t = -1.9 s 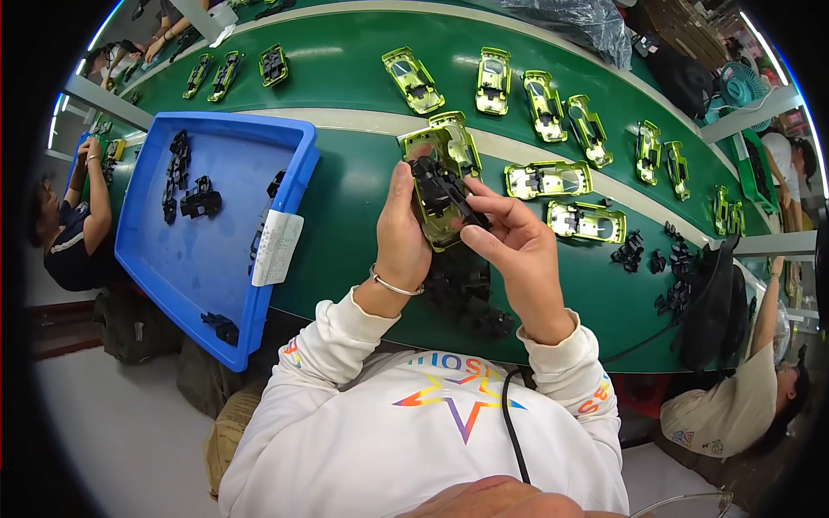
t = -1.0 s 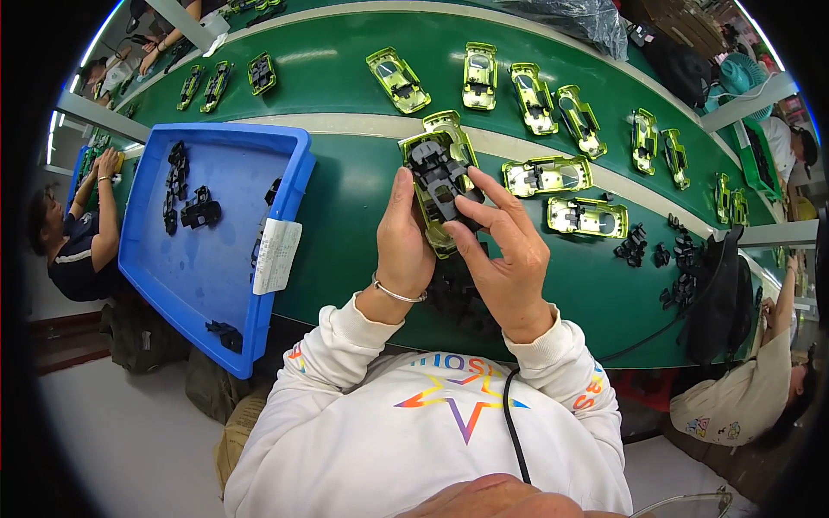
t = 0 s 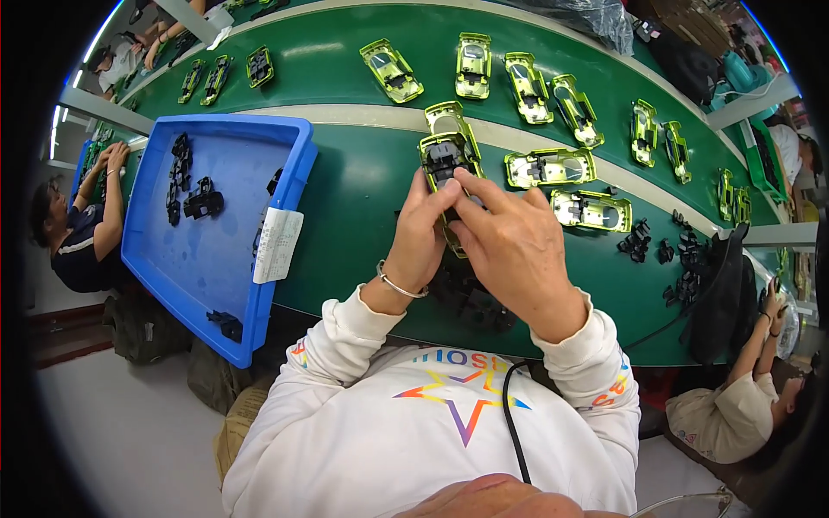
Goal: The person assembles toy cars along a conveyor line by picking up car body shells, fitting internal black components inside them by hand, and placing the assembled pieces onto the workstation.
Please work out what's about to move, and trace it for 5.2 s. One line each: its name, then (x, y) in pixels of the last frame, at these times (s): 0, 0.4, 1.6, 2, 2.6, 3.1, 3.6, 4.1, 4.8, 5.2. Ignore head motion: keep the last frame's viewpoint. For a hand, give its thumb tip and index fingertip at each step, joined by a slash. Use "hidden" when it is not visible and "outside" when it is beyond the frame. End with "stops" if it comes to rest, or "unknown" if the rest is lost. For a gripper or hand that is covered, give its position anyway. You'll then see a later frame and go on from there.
green toy car shell: (448, 189) (476, 192) (446, 180) (446, 182) (451, 188) (449, 191) (455, 193) (456, 194) (353, 89) (298, 64)
black car interior insert: (447, 168) (477, 179) (446, 167) (445, 169) (448, 172) (446, 173) (452, 174) (455, 173) (351, 84) (299, 61)
small black plastic part: hidden hidden hidden (610, 259) (471, 194) (468, 191) (462, 194) (458, 194) hidden hidden
left hand: (436, 176)/(455, 166) (466, 175)/(471, 151) (433, 175)/(455, 140) (441, 190)/(454, 143) (447, 199)/(452, 155) (441, 198)/(452, 153) (460, 203)/(450, 147) (458, 202)/(445, 146) (348, 84)/(349, 78) (298, 66)/(294, 66)
right hand: (470, 229)/(460, 192) (540, 220)/(546, 161) (610, 268)/(615, 248) (592, 262)/(595, 253) (487, 219)/(477, 198) (476, 200)/(467, 180) (479, 202)/(481, 189) (471, 202)/(484, 172) (525, 200)/(516, 174) (580, 243)/(571, 229)

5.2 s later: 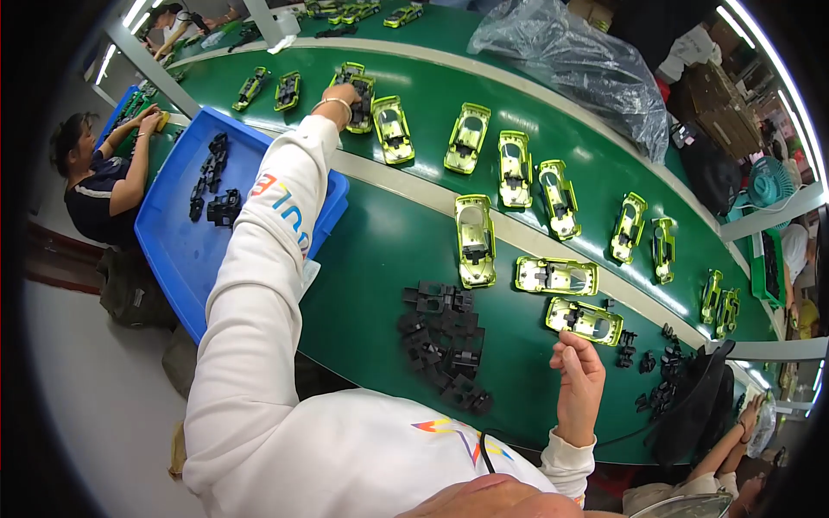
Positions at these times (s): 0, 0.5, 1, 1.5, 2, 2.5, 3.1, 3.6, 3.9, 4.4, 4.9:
green toy car shell: (355, 98) (384, 100) hidden hidden hidden (360, 150) stops
black car interior insert: (356, 96) (387, 98) hidden hidden hidden (361, 149) stops
green toy car shell: (392, 129) (392, 129) (382, 124) (398, 248) (432, 279) (447, 315) (468, 289) (471, 288) (468, 290) (460, 292) (455, 292)
black car interior insert: hidden hidden (468, 390) (472, 389) (476, 387) (496, 337) (502, 287) (475, 304) (471, 300) (465, 290) (463, 277)
left hand: (354, 100)/(351, 98) (377, 92)/(371, 86) (398, 114)/(381, 106) (421, 259)/(414, 224) (454, 292)/(441, 255) (463, 324)/(461, 282) (483, 310)/(470, 259) (438, 256)/(483, 253) (438, 261)/(480, 259) (434, 261)/(476, 259) (450, 281)/(469, 258)
right hand: (567, 348)/(562, 333) (568, 358)/(563, 344) (526, 376)/(529, 360) (459, 373)/(472, 347) (476, 404)/(492, 373) (513, 351)/(495, 326) (484, 317)/(516, 280) (471, 332)/(491, 297) (461, 340)/(484, 299) (462, 336)/(474, 299) (462, 340)/(473, 301)

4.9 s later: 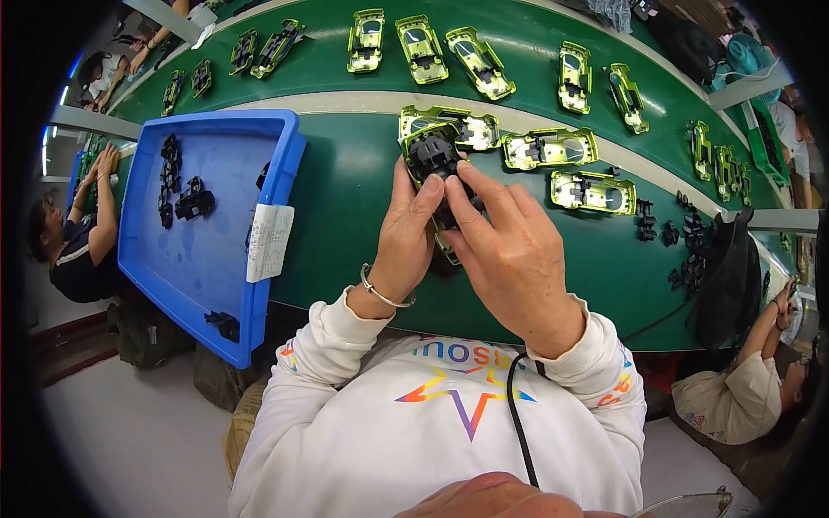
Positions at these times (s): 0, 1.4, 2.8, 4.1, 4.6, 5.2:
green toy car shell: (438, 189) (431, 187) (427, 181) (453, 145) (456, 161) (382, 166)
black car interior insert: (438, 163) (431, 170) (429, 158) (441, 129) (450, 140) (381, 147)
small black plastic part: hidden hidden hidden (648, 232) (666, 213) (422, 178)
left hand: (425, 175)/(441, 147) (383, 162)/(421, 125) (386, 157)/(428, 138) (429, 130)/(435, 100) (451, 160)/(446, 120) (395, 176)/(387, 120)
right hand: (461, 238)/(457, 186) (452, 238)/(447, 181) (447, 225)/(434, 180) (650, 241)/(661, 230) (666, 222)/(670, 212) (434, 183)/(432, 154)

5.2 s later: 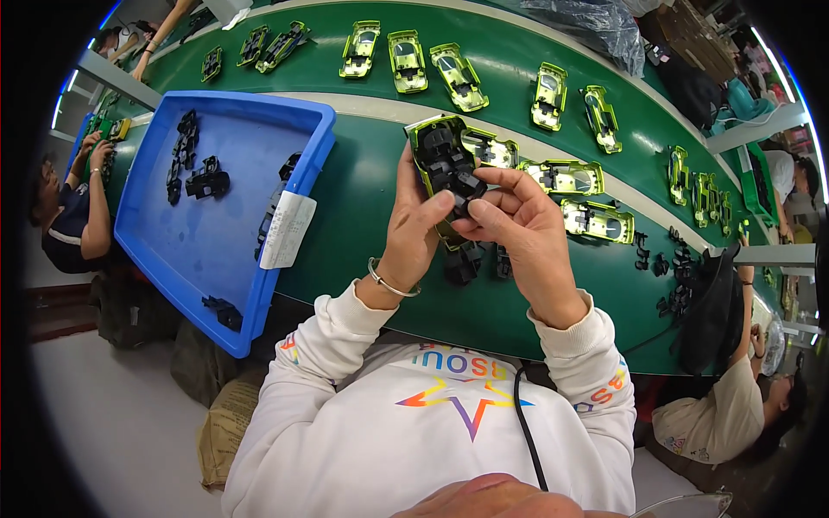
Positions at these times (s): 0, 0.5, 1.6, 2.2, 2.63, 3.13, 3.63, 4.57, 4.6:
green toy car shell: (448, 179) (443, 177) (292, 68) (317, 48) (288, 49) stops
black car interior insert: (447, 161) (442, 160) (294, 57) (319, 44) (289, 47) stops
green toy car shell: (360, 49) (360, 49) (360, 49) (360, 49) (344, 47) (347, 30) (453, 144) (466, 207) (468, 208)
green toy car shell: (407, 61) (407, 61) (407, 61) (397, 58) (389, 59) (408, 98) (429, 255) (433, 264) (433, 264)
black car interior insert: hidden hidden (515, 247) (515, 247) (515, 247) (515, 247) (515, 247) (530, 268) (531, 267)
left hand: (445, 189)/(435, 135) (459, 199)/(427, 132) (288, 71)/(299, 51) (311, 50)/(306, 53) (358, 47)/(332, 47) (349, 15)/(344, 28) (414, 94)/(423, 97) (420, 177)/(436, 160) (423, 177)/(439, 160)
right hand: (480, 201)/(476, 174) (468, 198)/(474, 181) (441, 108)/(444, 81) (409, 99)/(411, 70) (410, 91)/(409, 75) (447, 151)/(436, 130) (478, 303)/(467, 287) (545, 277)/(547, 252) (546, 276)/(548, 250)

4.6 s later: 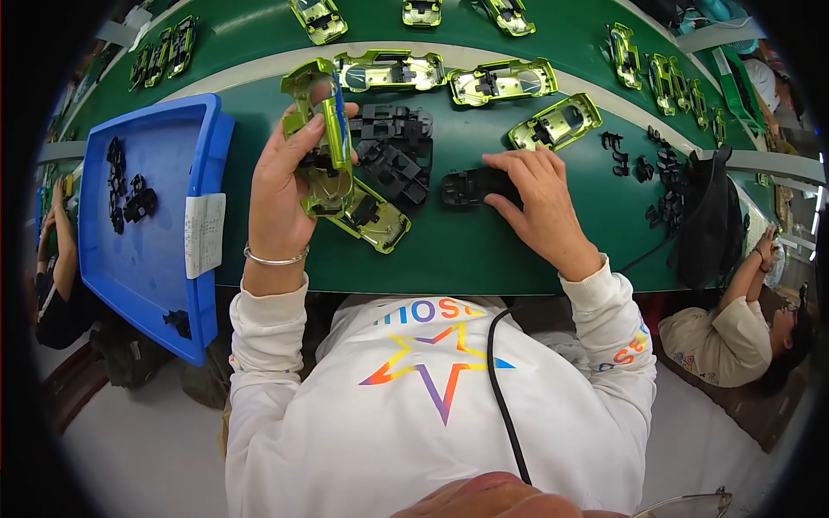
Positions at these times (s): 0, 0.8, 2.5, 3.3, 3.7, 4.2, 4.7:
green toy car shell: (320, 137) (360, 138) (342, 115) (339, 112) (343, 110) (353, 110) (368, 119)
black car interior insert: (477, 189) (407, 157) (363, 119) (363, 115) (364, 108) (369, 98) (377, 95)
left hand: (305, 119)/(327, 96) (346, 108)/(371, 92) (309, 122)/(364, 86) (306, 122)/(360, 87) (314, 118)/(357, 84) (332, 111)/(363, 74) (350, 114)/(377, 83)
right hand: (498, 197)/(493, 166) (411, 177)/(423, 90) (371, 163)/(384, 119) (372, 161)/(384, 114) (377, 167)/(381, 119) (402, 179)/(367, 109) (415, 180)/(372, 120)

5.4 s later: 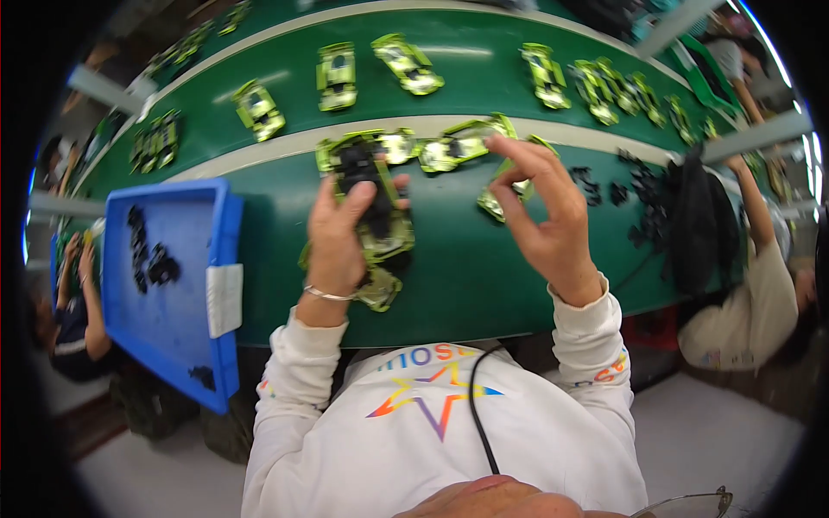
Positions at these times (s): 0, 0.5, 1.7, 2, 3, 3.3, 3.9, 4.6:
green toy car shell: (372, 197) (452, 170) (297, 216) (318, 213) (187, 127) (201, 117) (195, 122) (195, 122)
black car interior insert: (365, 175) (456, 154) (287, 196) (308, 190) (181, 122) (200, 115) (194, 119) (194, 119)
small black plastic part: (592, 194) (588, 184) (351, 187) (361, 199) hidden hidden hidden hidden
green toy car shell: (258, 110) (258, 110) (258, 110) (258, 110) (258, 110) (258, 110) (228, 122) (244, 141)
black car interior insert: hidden hidden hidden hidden (377, 243) (377, 243) (373, 242) (447, 240)
left hand: (368, 179)/(367, 154) (369, 154)/(374, 133) (348, 206)/(352, 156) (362, 214)/(348, 156) (223, 95)/(218, 93) (204, 110)/(200, 116) (251, 122)/(232, 120) (233, 93)/(244, 87)
right hand: (509, 192)/(504, 143) (585, 190)/(594, 174) (384, 211)/(368, 198) (386, 213)/(388, 195) (427, 200)/(415, 177) (508, 206)/(497, 194) (395, 239)/(394, 218) (464, 248)/(457, 214)

